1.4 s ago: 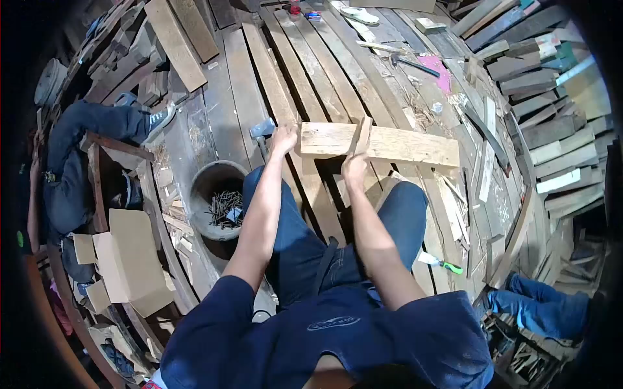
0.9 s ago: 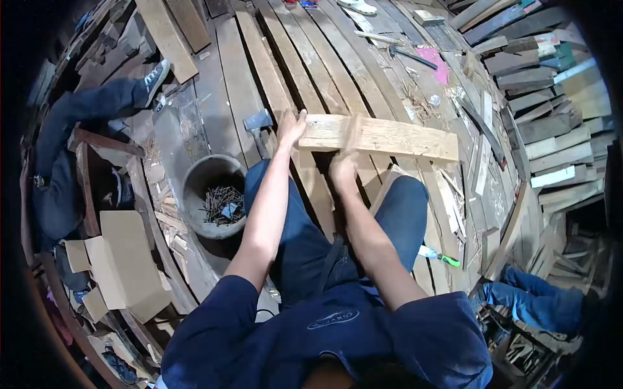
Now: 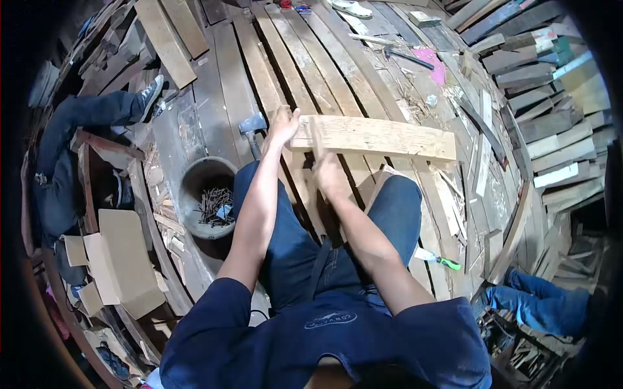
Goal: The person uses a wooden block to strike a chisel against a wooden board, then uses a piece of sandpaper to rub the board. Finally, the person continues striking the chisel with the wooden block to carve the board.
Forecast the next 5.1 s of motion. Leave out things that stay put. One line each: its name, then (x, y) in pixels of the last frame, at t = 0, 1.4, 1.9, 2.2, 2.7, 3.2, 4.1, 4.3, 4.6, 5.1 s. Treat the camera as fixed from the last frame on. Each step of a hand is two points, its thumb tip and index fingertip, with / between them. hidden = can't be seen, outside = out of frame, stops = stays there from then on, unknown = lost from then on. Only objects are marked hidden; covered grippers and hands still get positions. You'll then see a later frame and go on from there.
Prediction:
wooden sanding stick wrapped in sandpaper: (318, 143) (313, 135) (328, 123) (308, 132) (317, 137) (376, 131) stops
left hand: (298, 110)/(287, 107) (301, 107)/(292, 105) (302, 106)/(292, 105) (297, 104)/(289, 104) (299, 104)/(290, 103) (358, 153)/(348, 157) (392, 242)/(402, 209) (343, 222)/(334, 207) (378, 265)/(386, 236) (370, 246)/(375, 235)
right hand: (318, 163)/(330, 158) (319, 152)/(328, 148) (331, 142)/(338, 141) (308, 151)/(317, 148) (315, 161)/(328, 155) (375, 148)/(385, 144) (375, 147)/(382, 149) (374, 148)/(381, 148) (366, 146)/(379, 146) (366, 147)/(378, 148)

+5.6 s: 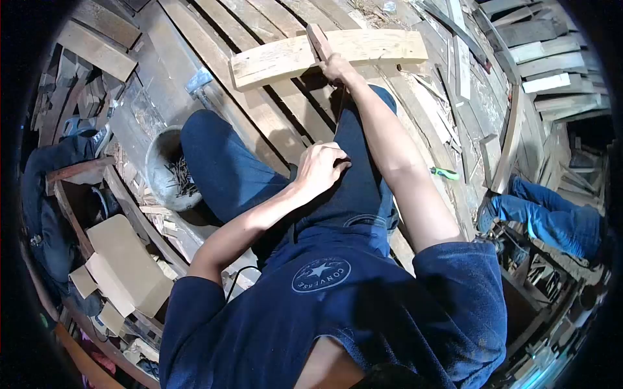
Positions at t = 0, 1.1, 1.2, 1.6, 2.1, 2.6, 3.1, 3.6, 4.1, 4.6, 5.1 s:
left hand: (346, 165)/(344, 159) (343, 160)/(343, 153) (343, 162)/(344, 154) (343, 165)/(345, 161) (337, 154)/(336, 150) (343, 148)/(342, 147) (342, 147)/(344, 147) (338, 150)/(340, 148) (352, 174)/(349, 160) (354, 170)/(352, 164) (347, 150)/(344, 148)

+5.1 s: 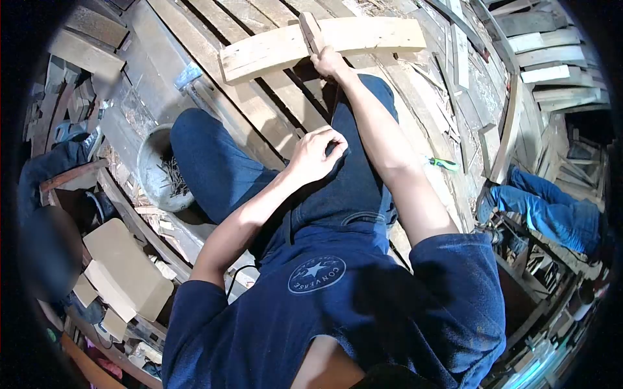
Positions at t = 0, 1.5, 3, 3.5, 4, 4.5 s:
wooden sanding stick wrapped in sandpaper: (313, 36) (310, 34) (388, 23) (404, 35) (416, 27) (430, 31)
left hand: (344, 145)/(340, 143) (347, 132)/(340, 130) (336, 117)/(331, 120) (359, 143)/(358, 114) (382, 95)/(381, 82) (389, 184)/(398, 156)
right hand: (309, 55)/(329, 53) (306, 54)/(323, 52) (383, 36)/(386, 47) (400, 52)/(402, 60) (410, 46)/(414, 57) (426, 50)/(427, 59)

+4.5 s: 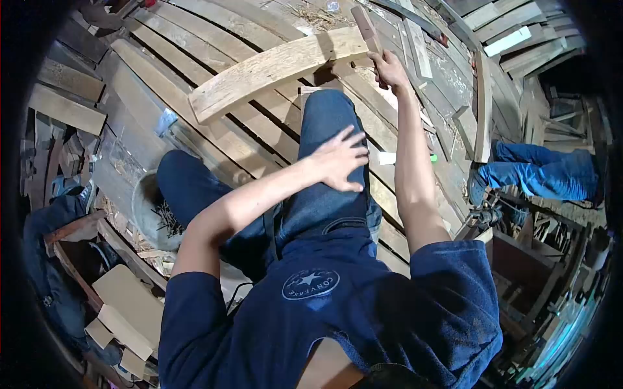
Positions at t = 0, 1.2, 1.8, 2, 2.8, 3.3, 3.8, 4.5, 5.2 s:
wooden sanding stick wrapped in sandpaper: (369, 33) (371, 42) (370, 41) (371, 41) (258, 72) (246, 88) (280, 69) (268, 70) (277, 68)
left hand: (359, 188)/(364, 159) (362, 160)/(362, 157) (363, 137)/(362, 136) (352, 150)/(362, 132) (198, 99)/(195, 100) (203, 98)/(198, 102) (218, 100)/(211, 107) (212, 91)/(205, 98) (211, 90)/(206, 101)
right hand: (368, 52)/(373, 60) (371, 61)/(372, 68) (369, 62)/(373, 68) (369, 60)/(371, 67) (266, 91)/(276, 82) (265, 104)/(269, 95) (273, 92)/(280, 89) (270, 94)/(280, 88) (274, 91)/(285, 86)

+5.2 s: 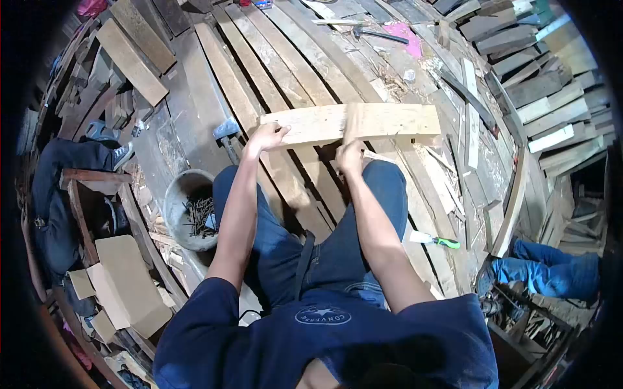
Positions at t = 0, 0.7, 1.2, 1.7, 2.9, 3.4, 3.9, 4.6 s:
wooden sanding stick wrapped in sandpaper: (351, 126) (315, 138) (349, 126) (315, 138) (324, 129) (287, 148) (284, 148) (285, 135)
left hand: (290, 126)/(279, 132) (289, 124)/(279, 130) (278, 127)/(271, 132) (270, 122)/(264, 134) (255, 113)/(253, 125) (254, 111)/(252, 123) (256, 111)/(253, 124) (301, 141)/(294, 144)
right hand: (342, 147)/(353, 145) (322, 160)/(331, 151) (337, 147)/(347, 146) (316, 161)/(326, 154) (319, 151)/(328, 148) (300, 171)/(304, 159) (296, 167)/(302, 154) (296, 164)/(299, 149)

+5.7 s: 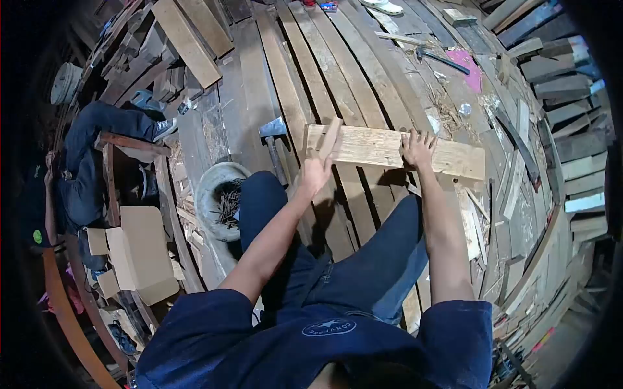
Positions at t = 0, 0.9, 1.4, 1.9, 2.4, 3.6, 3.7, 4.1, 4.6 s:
wooden sanding stick wrapped in sandpaper: (328, 144) (309, 159) (301, 144) (355, 113) (401, 133) (412, 129) (409, 129) (407, 128) (404, 132)
left hand: (331, 158)/(316, 159) (315, 171)/(301, 175) (308, 149)/(295, 156) (343, 107)/(349, 133) (405, 130)/(392, 153) (416, 116)/(413, 140) (413, 111)/(411, 140) (404, 106)/(411, 136) (404, 113)/(409, 137)

